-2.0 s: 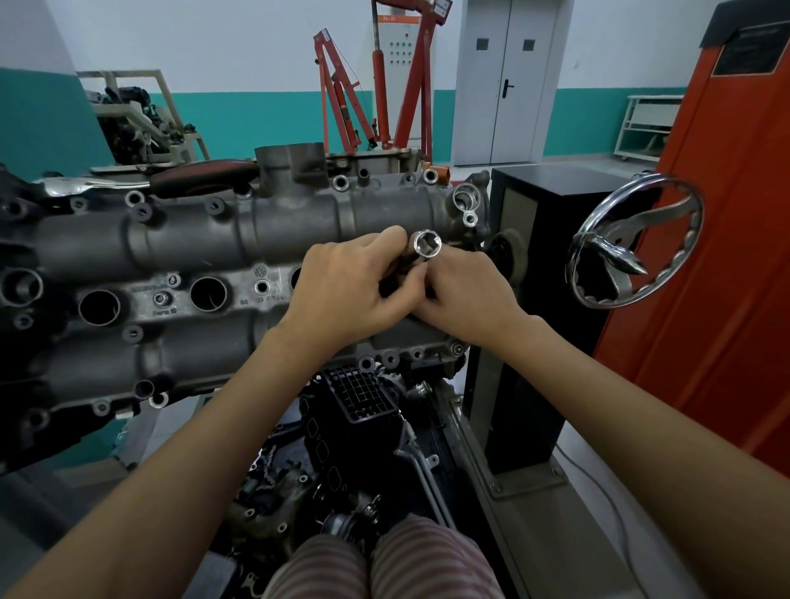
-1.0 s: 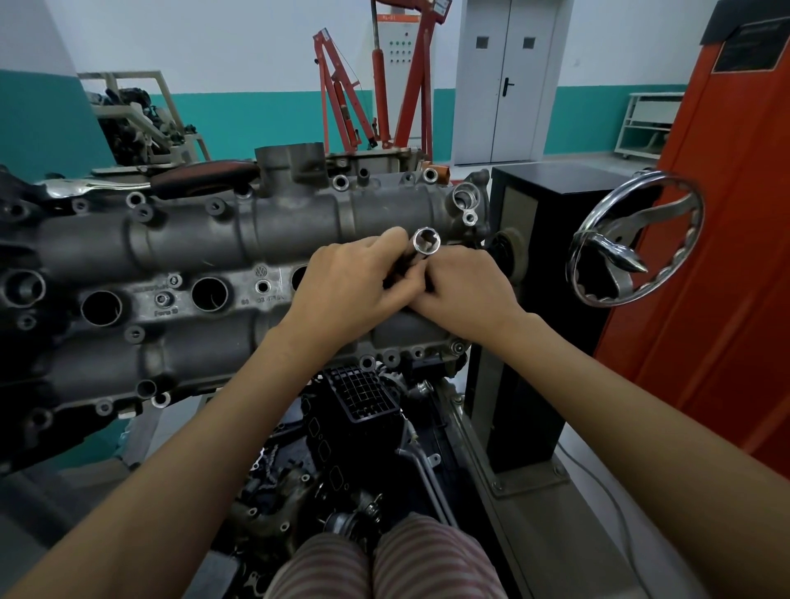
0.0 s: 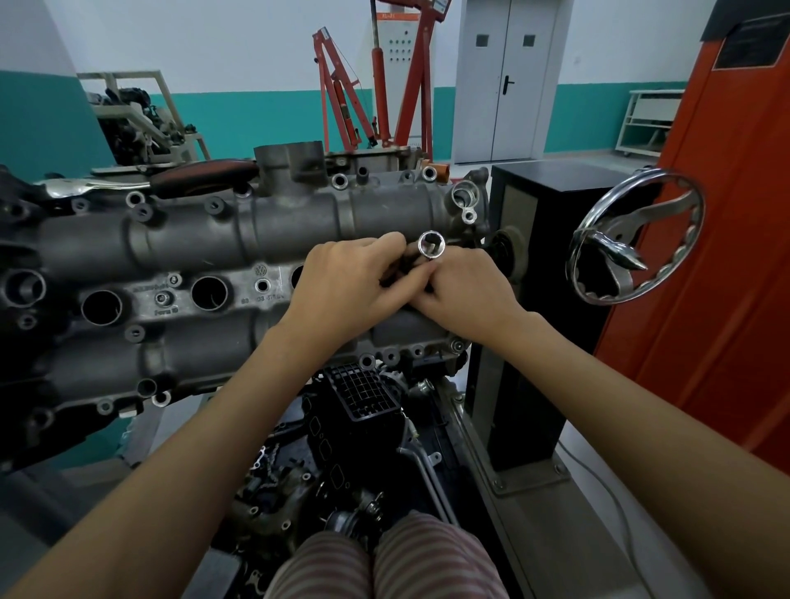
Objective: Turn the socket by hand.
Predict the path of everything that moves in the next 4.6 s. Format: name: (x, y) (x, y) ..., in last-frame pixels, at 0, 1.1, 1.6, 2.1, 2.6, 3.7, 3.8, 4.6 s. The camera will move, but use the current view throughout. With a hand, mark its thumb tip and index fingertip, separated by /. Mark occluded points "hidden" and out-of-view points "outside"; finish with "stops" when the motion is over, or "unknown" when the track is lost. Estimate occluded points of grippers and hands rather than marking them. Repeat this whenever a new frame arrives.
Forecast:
right hand: (391, 271)/(392, 262) (387, 280)/(405, 276) (398, 274)/(412, 272) (394, 273)/(403, 275) stops

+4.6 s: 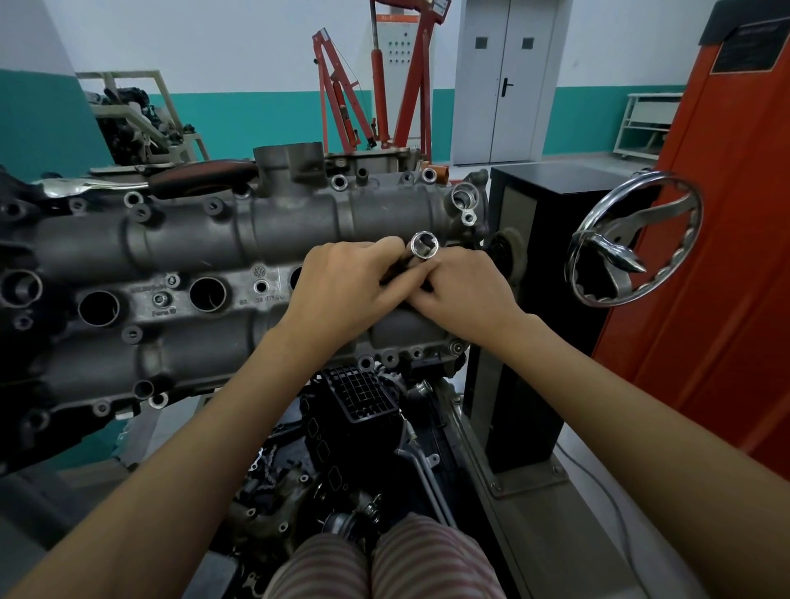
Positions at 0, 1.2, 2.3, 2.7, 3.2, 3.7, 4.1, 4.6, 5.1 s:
left hand: (429, 256)/(383, 275) (427, 254)/(383, 276) (424, 256)/(391, 261) (421, 253)/(381, 275) (421, 254)/(390, 263) (428, 255)/(384, 269) (419, 254)/(386, 272) (421, 255)/(389, 263) (427, 254)/(384, 271)

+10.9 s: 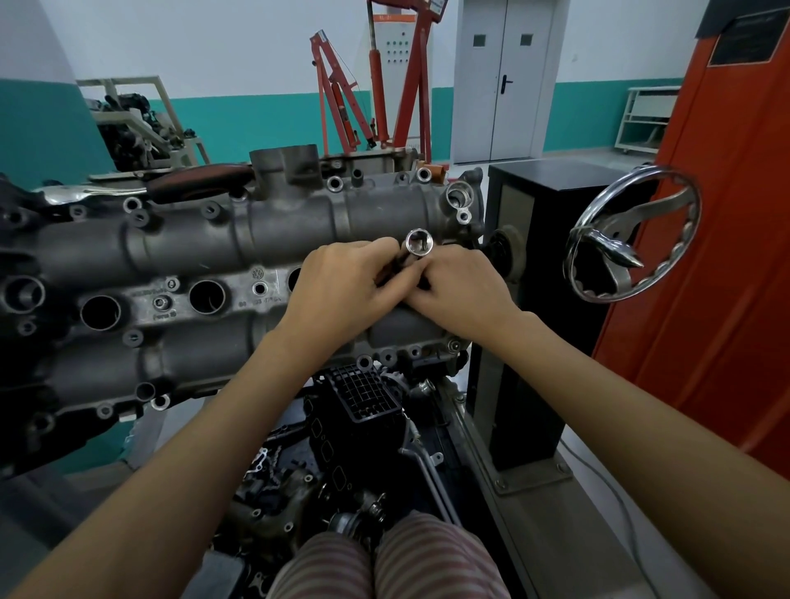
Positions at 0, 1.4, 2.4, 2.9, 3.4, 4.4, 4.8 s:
left hand: (424, 254)/(382, 275) (414, 256)/(381, 276) (417, 258)/(390, 261) (410, 260)/(376, 281) (416, 253)/(386, 267) stops
right hand: (388, 277)/(396, 279) (393, 273)/(405, 283) (393, 273)/(399, 272) (397, 275)/(414, 284) (388, 275)/(404, 273) (393, 274)/(404, 276) (388, 277)/(409, 272)

